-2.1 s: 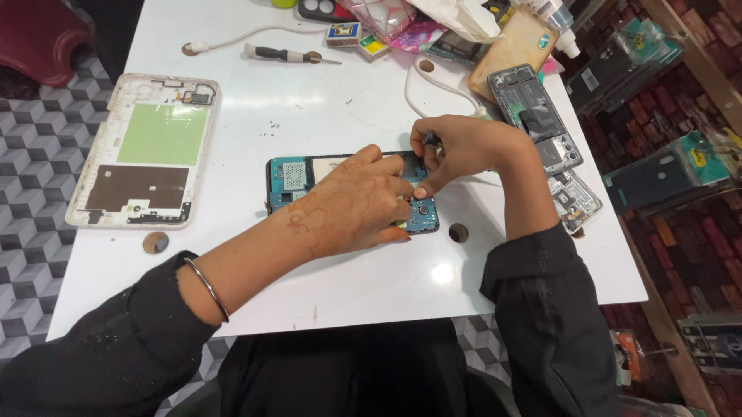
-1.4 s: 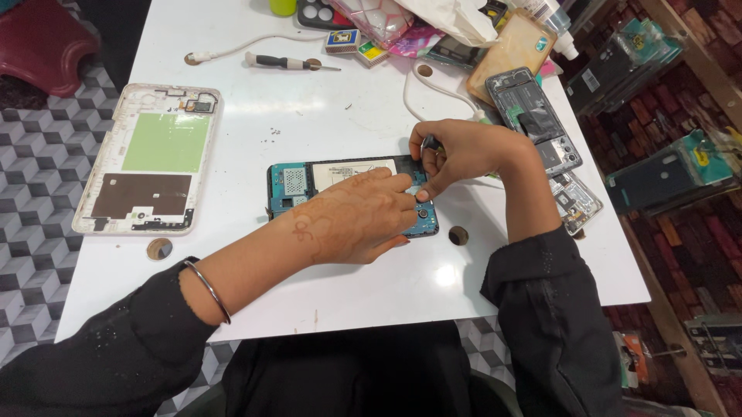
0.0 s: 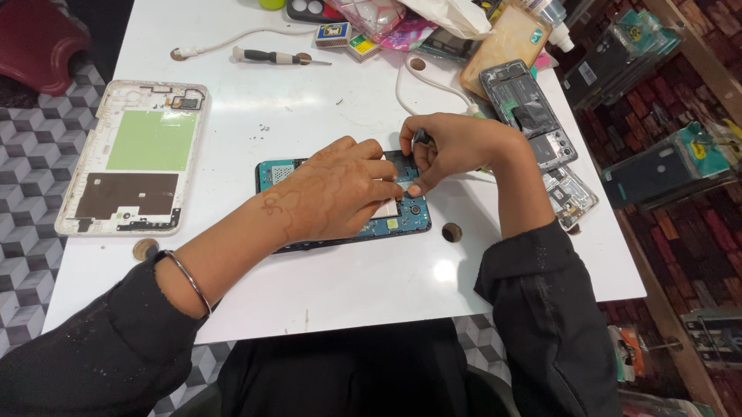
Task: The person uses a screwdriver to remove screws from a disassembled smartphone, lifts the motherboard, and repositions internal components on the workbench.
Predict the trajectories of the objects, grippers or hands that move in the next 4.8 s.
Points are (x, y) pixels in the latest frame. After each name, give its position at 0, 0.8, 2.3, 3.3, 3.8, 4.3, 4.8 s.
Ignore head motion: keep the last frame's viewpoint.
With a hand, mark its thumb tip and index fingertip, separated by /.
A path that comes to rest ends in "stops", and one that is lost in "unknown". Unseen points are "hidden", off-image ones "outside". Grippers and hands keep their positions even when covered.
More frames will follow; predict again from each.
green and black screwdriver: (425, 139) (441, 130) (431, 132) (430, 132) (433, 139) (425, 141) (420, 142)
left hand: (382, 204)/(394, 198) (392, 247)/(394, 165) (390, 255)/(405, 202) (383, 252)/(398, 205) (382, 211)/(388, 199) (357, 154)/(358, 151) (283, 166)/(293, 148)
right hand: (418, 198)/(409, 161) (427, 184)/(418, 149) (422, 191)/(412, 153) (422, 192)/(411, 152) (414, 193)/(410, 157) (407, 205)/(415, 161) (405, 206)/(416, 155)

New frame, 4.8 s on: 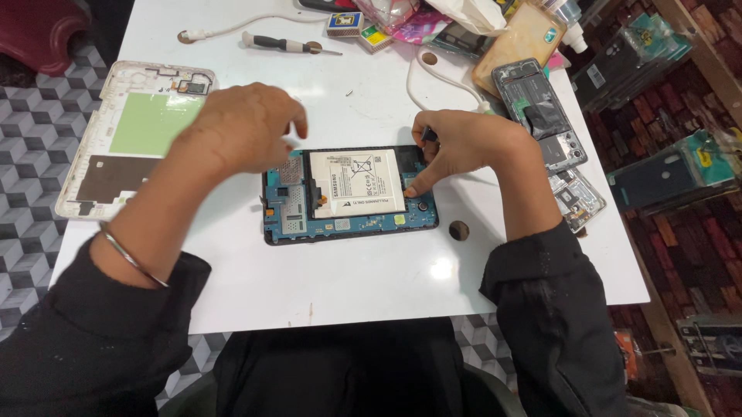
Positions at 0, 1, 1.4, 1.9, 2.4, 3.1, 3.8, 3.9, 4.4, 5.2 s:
green and black screwdriver: (431, 137) (432, 135) (432, 135) (417, 132) (349, 176) (354, 182) (347, 184) (348, 183) (349, 182) (350, 189)
orange flex cable: (323, 200) (323, 200) (323, 200) (323, 200) hidden hidden (326, 208) (325, 207) (325, 207) (326, 218)
left hand: (290, 155)/(301, 137) (267, 208)/(285, 147) (269, 206)/(285, 147) (278, 205)/(277, 145) (277, 206)/(283, 145) (278, 210)/(288, 149) stops
right hand: (413, 201)/(426, 150) (412, 197)/(425, 148) (413, 198)/(424, 150) (398, 186)/(400, 149) (316, 205)/(308, 196) (332, 213)/(326, 208) (328, 224)/(318, 206) (327, 224)/(319, 205) (327, 220)/(320, 205) (333, 217)/(315, 212)

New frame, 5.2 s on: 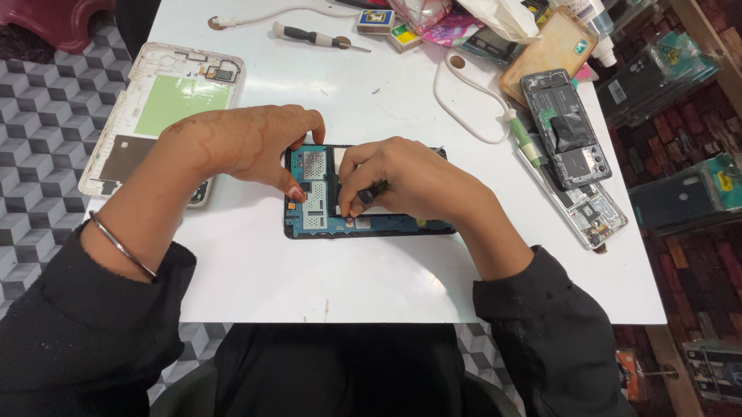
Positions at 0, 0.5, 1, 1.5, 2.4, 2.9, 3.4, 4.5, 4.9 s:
green and black screwdriver: (378, 189) (381, 189) (380, 191) (382, 179) (408, 181) (401, 194) stops
left hand: (301, 205)/(314, 145) (302, 205)/(314, 145) (299, 204)/(311, 144) (302, 205)/(324, 140) (336, 241)/(341, 211) (338, 243)/(336, 211) (336, 241)/(341, 215) (339, 243)/(331, 209) (337, 241)/(322, 202)
right hand: (358, 216)/(342, 210) (367, 212)/(344, 213) (365, 212)/(344, 212) (367, 201)/(353, 193) (417, 184)/(414, 169) (409, 202)/(396, 190) stops

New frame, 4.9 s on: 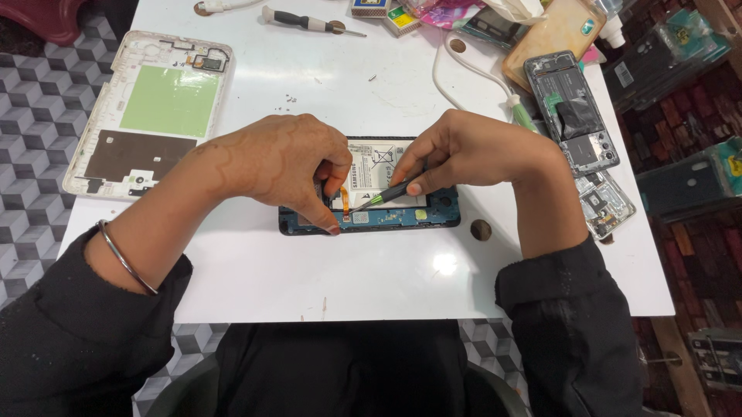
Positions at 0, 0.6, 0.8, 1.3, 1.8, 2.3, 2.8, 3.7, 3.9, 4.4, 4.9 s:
green and black screwdriver: (400, 189) (397, 170) (398, 171) (399, 184) (403, 174) (402, 175) (400, 184) (403, 180) (408, 124) (442, 65) (460, 66)
left hand: (332, 237)/(316, 198) (330, 241)/(315, 196) (331, 240)/(317, 195) (343, 200)/(326, 189) (338, 193)/(334, 177) (338, 200)/(328, 183) (336, 207)/(330, 190) (345, 209)/(332, 192) (351, 213)/(335, 190) (368, 175)/(341, 161) (261, 57)/(274, 62)
right hand: (411, 195)/(394, 184) (406, 174)/(393, 163) (406, 174)/(392, 163) (411, 187)/(398, 177) (416, 177)/(402, 168) (412, 180)/(398, 170) (410, 188)/(395, 177) (413, 184)/(400, 178) (417, 131)/(414, 119) (449, 40)/(493, 2) (457, 32)/(491, 16)

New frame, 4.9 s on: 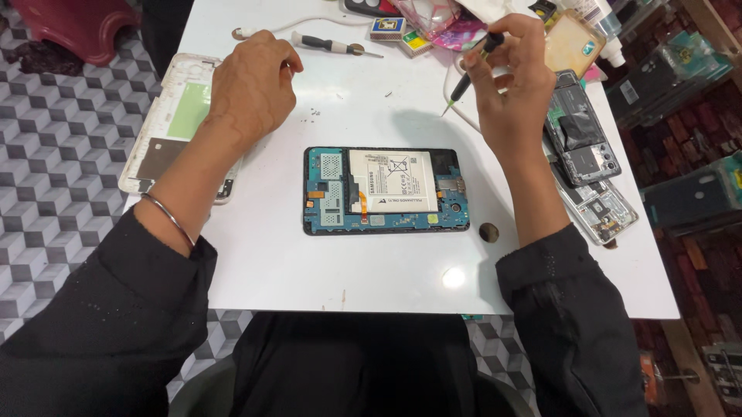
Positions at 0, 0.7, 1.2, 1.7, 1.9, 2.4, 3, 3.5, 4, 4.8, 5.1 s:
green and black screwdriver: (467, 78) (464, 56) (509, 55) (539, 60) (529, 32) outside outside outside (539, 8) outside outside
white cloth bag: (493, 14) (493, 14) (493, 14) (493, 14) (493, 14) outside outside outside outside outside outside
left hand: (284, 72)/(296, 76) (305, 111)/(308, 111) (303, 110)/(305, 104) (294, 105)/(299, 93) (288, 112)/(293, 94) (296, 119)/(304, 103) (295, 122)/(303, 107) (297, 129)/(305, 116) (297, 133)/(306, 120) (300, 131)/(316, 113) (304, 121)/(317, 110)
right hand: (463, 47)/(495, 32) (447, 84)/(484, 6) (486, 70)/(557, 11) (522, 76)/(586, 28) (508, 40)/(524, 31) outside (460, 5)/outside (456, 2)/outside (537, 17)/outside outside outside

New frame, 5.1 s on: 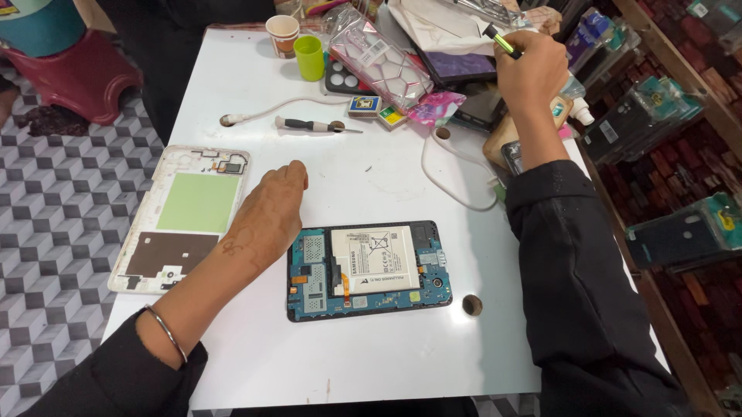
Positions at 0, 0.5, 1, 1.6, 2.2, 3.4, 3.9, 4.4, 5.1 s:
green and black screwdriver: (510, 50) (510, 49) (506, 49) (493, 49) (449, 66) (413, 184) (479, 76) (451, 65) (406, 205)
white cloth bag: (450, 28) (445, 29) (443, 28) (433, 25) (430, 25) (449, 45) (431, 35) (415, 24) (421, 40)
left hand: (285, 199)/(297, 188) (294, 200)/(301, 189) (295, 196)/(303, 185) (286, 200)/(304, 176) (288, 200)/(302, 178) (340, 202)/(335, 188) (336, 202)/(331, 188) (333, 201)/(332, 189) (348, 213)/(345, 190)
right hand: (500, 44)/(506, 38) (495, 45)/(502, 41) (493, 46)/(499, 41) (481, 45)/(486, 39) (454, 69)/(455, 56) (397, 171)/(389, 160) (485, 74)/(484, 68) (450, 70)/(450, 61) (367, 227)/(380, 215)

